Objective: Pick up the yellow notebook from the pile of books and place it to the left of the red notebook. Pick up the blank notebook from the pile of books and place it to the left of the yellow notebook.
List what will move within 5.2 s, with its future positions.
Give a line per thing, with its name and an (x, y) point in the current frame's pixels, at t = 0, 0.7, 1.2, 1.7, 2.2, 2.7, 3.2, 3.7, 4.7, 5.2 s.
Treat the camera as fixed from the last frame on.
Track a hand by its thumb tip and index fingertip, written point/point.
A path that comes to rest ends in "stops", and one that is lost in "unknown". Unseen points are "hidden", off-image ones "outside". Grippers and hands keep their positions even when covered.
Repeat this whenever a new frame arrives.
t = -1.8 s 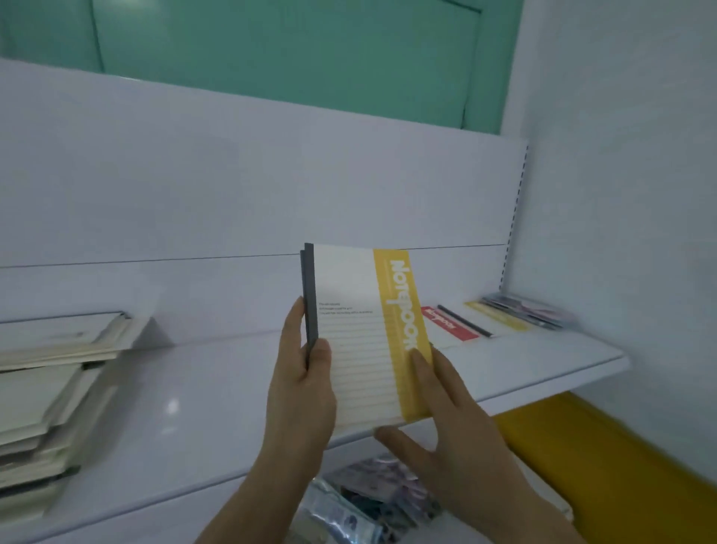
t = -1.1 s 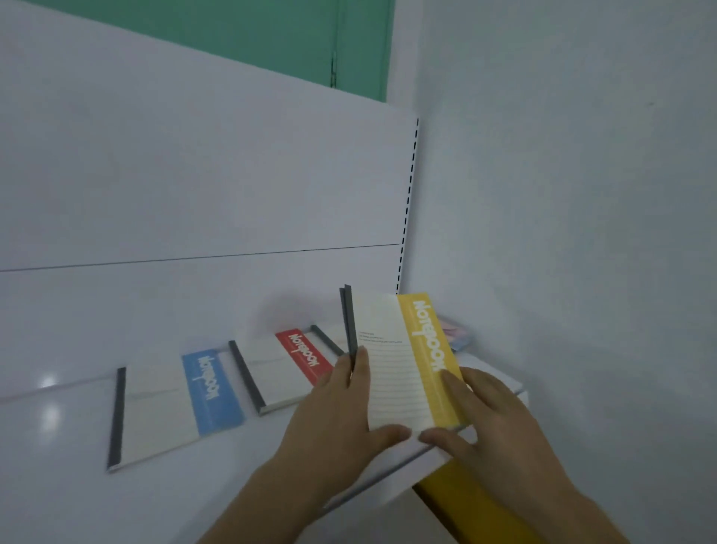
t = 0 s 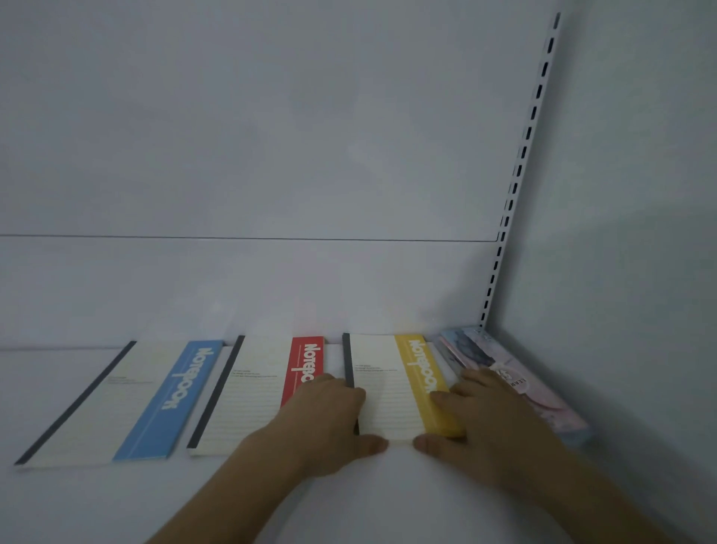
left hand: (386, 438)/(351, 418) (371, 397)/(351, 357) (112, 469)/(115, 427) outside outside outside unknown
right hand: (416, 440)/(432, 400) (394, 416)/(405, 383) (136, 510)/(204, 399) outside outside outside unknown

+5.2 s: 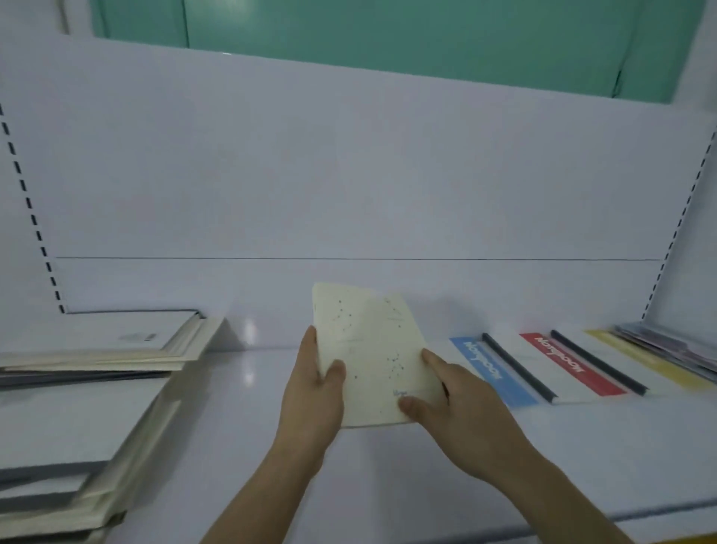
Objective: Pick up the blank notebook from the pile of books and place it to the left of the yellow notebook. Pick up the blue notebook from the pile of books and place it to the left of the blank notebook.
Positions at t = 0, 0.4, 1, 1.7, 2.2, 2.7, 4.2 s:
speckled cream notebook: (372, 354) (380, 368) (379, 374) (387, 375) (377, 397) stops
blue-striped notebook: (62, 421) (62, 421) (62, 421) (62, 421) (62, 421) (103, 418) (49, 477)
left hand: (336, 361)/(337, 324) (352, 371)/(349, 372) (377, 420)/(351, 387) (381, 415)/(357, 358) (254, 379)/(240, 348) outside outside
right hand: (401, 388)/(423, 341) (405, 379)/(416, 370) (393, 415)/(405, 378) (399, 408)/(410, 362) (276, 412)/(280, 383) outside/(43, 454) (82, 345)/(67, 344)

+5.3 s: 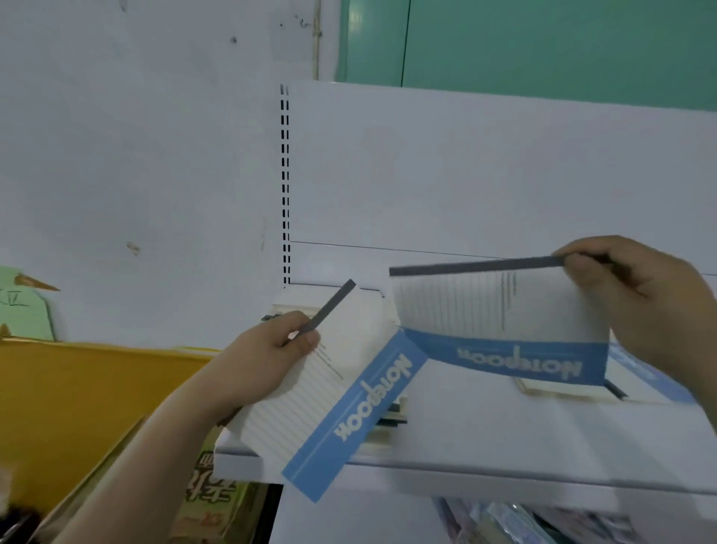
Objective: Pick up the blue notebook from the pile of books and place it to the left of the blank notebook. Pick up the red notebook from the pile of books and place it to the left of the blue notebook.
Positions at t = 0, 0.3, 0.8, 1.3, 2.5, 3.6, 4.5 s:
blue-striped notebook: (327, 387) (328, 405) (390, 459) hidden hidden hidden hidden
blue-striped notebook: (502, 319) (519, 324) (487, 437) (590, 426) (630, 369) (622, 372) (612, 363)
left hand: (318, 327)/(317, 345) (331, 331)/(321, 352) (465, 380)/(454, 382) (565, 386)/(564, 376) (656, 398)/(628, 383) (634, 395)/(601, 379) (639, 372)/(609, 344)
right hand: (572, 260)/(555, 262) (583, 251)/(568, 256) (478, 319)/(478, 297) (696, 401)/outside (675, 365)/(659, 350) (680, 397)/(645, 365) (675, 389)/(646, 351)

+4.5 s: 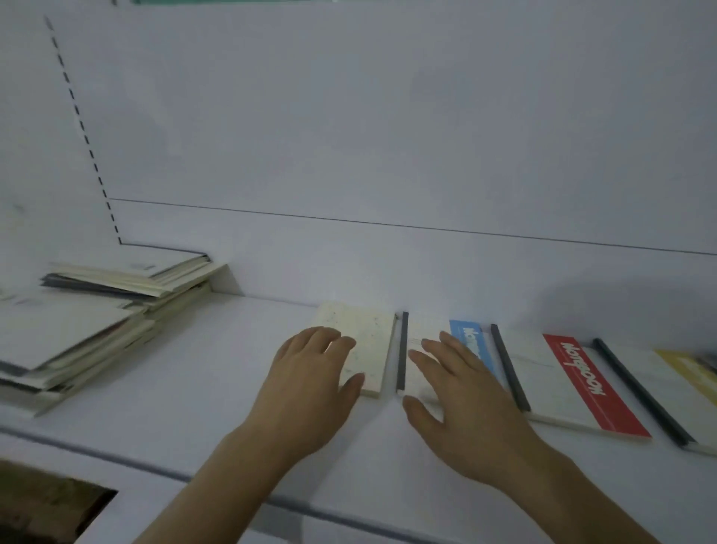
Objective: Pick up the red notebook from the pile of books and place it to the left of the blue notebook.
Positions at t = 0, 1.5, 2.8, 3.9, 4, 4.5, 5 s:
red-striped notebook: (56, 325) (71, 283) (22, 311) (49, 267) (52, 257) hidden hidden
red-striped notebook: hidden outside outside outside outside outside (230, 459)
left hand: (366, 363)/(360, 326) outside outside outside outside outside/(0, 302) (262, 433)/(274, 321)
right hand: (403, 389)/(407, 338) outside outside outside outside outside/(52, 302) outside/(394, 455)

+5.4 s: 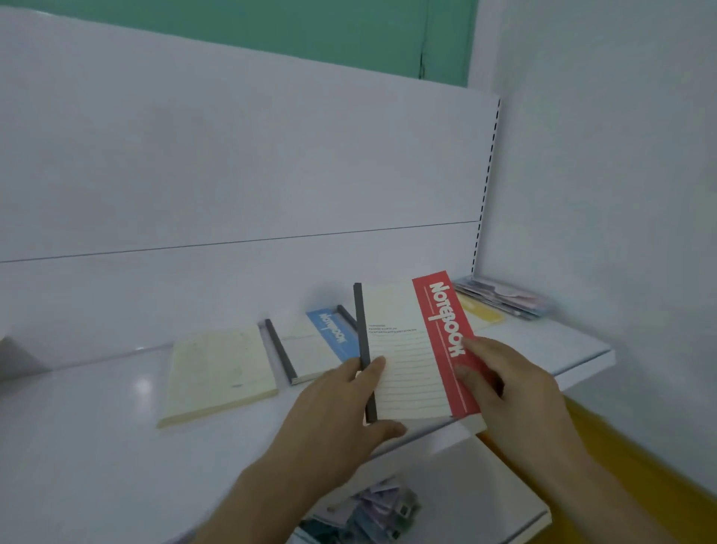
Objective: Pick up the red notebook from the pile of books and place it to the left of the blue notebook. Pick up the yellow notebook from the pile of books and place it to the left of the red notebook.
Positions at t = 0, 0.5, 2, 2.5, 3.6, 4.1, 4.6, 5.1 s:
red-striped notebook: (417, 350) (409, 315) (396, 319) (390, 322) stops
yellow-striped notebook: outside outside outside outside outside outside (73, 409) outside
left hand: (411, 411)/(386, 336) (411, 351)/(387, 323) (402, 326)/(370, 299) (300, 375)/(248, 349) outside outside outside unknown
right hand: (455, 370)/(456, 331) (427, 344)/(425, 298) (423, 325)/(408, 296) (345, 383)/(318, 328) outside outside unknown

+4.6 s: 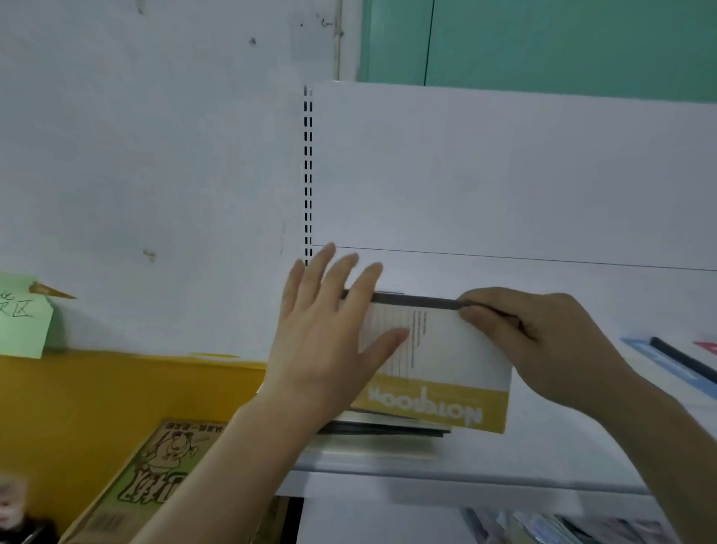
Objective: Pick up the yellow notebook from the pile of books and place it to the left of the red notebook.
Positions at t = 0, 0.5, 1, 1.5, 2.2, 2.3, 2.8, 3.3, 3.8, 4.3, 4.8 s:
yellow-striped notebook: (426, 361) (341, 334) (318, 300) (382, 257) hidden hidden hidden hidden hidden hidden hidden
yellow-striped notebook: (382, 395) (382, 395) (409, 349) (429, 304) (435, 308) (478, 321) outside outside outside outside outside
left hand: (404, 324)/(375, 265) (304, 314)/(296, 338) (271, 289)/(283, 299) (336, 270)/(339, 292) (400, 314)/(406, 324) (428, 324)/(437, 329) outside/(714, 372) outside outside outside outside
right hand: (472, 308)/(455, 315) (439, 312)/(422, 297) (444, 336)/(444, 337) (473, 251)/(463, 254) (509, 352)/(528, 300) (520, 389)/(532, 343) outside outside outside outside outside

